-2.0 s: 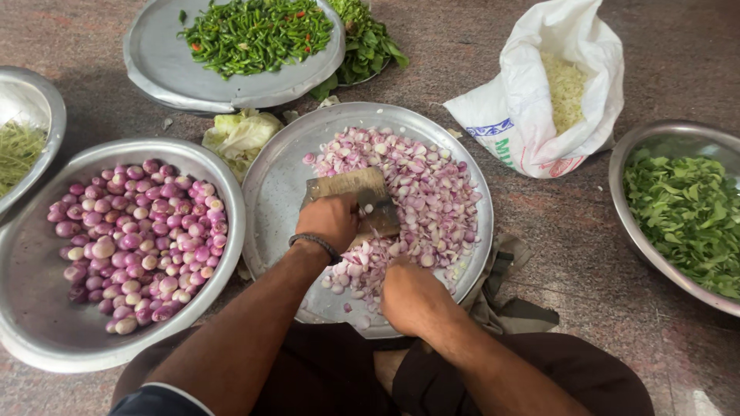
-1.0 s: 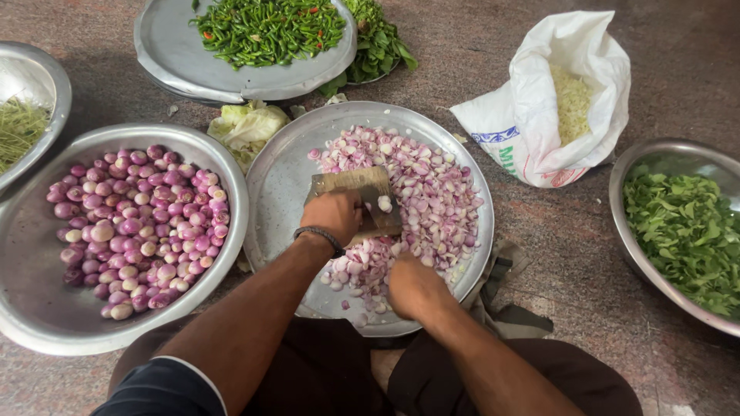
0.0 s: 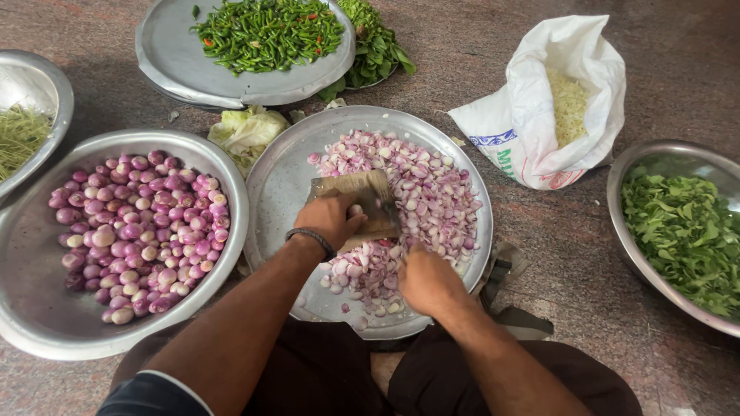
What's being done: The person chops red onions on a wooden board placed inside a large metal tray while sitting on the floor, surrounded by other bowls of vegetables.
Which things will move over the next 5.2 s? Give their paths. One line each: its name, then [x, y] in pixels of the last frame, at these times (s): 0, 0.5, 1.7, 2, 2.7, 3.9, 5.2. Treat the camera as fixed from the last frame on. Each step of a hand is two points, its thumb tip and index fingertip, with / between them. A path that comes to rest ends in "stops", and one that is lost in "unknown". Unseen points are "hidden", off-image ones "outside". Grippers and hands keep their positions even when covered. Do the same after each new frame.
knife with wooden handle: [394, 225] [379, 242] [380, 239] [382, 246] [384, 230] [387, 226] [376, 239]
small peeled red onion: [355, 211] [352, 210] [362, 204] [369, 205] [370, 208] hidden hidden
left hand: [362, 217]/[353, 208] [351, 209]/[344, 211] [352, 209]/[347, 208] [359, 208]/[358, 206] [361, 209]/[360, 207] [343, 199]/[343, 203] [355, 214]/[348, 214]
right hand: [406, 264]/[419, 257] [396, 284]/[402, 266] [379, 279]/[395, 280] [385, 279]/[394, 284] [400, 283]/[412, 265] [390, 269]/[404, 267] [389, 290]/[399, 271]

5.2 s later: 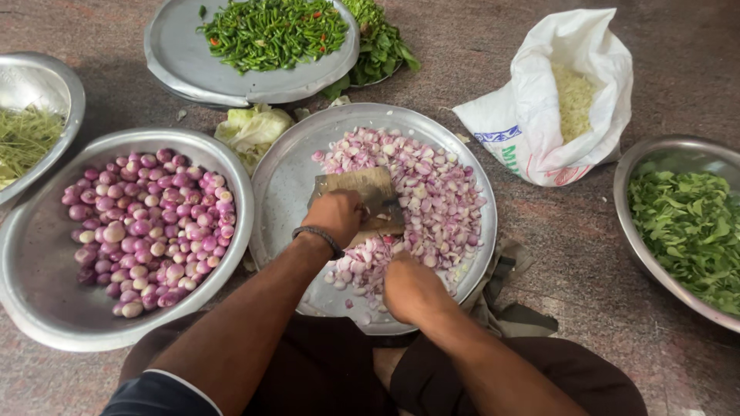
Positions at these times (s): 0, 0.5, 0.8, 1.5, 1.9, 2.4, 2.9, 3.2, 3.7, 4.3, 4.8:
knife with wooden handle: [384, 237] [380, 238] [379, 248] [379, 245] [385, 239] [378, 242] [384, 230] [402, 228] [410, 228] [395, 236] [384, 240]
small peeled red onion: hidden hidden hidden hidden hidden hidden hidden hidden [355, 202] [369, 213] [365, 215]
left hand: [363, 212]/[356, 212] [361, 212]/[358, 212] [359, 211]/[357, 212] [369, 216]/[367, 214] [360, 213]/[358, 210] [355, 214]/[354, 213] [336, 189]/[329, 194] [339, 207]/[342, 201] [362, 200]/[362, 191] [368, 213]/[366, 210] [363, 211]/[360, 211]
right hand: [397, 287]/[407, 269] [393, 281]/[402, 269] [383, 275]/[395, 282] [372, 262]/[375, 273] [401, 283]/[409, 268] [387, 284]/[395, 280] [384, 268]/[397, 270] [400, 263]/[408, 269] [406, 254]/[408, 263] [403, 274]/[415, 263] [395, 282]/[405, 266]

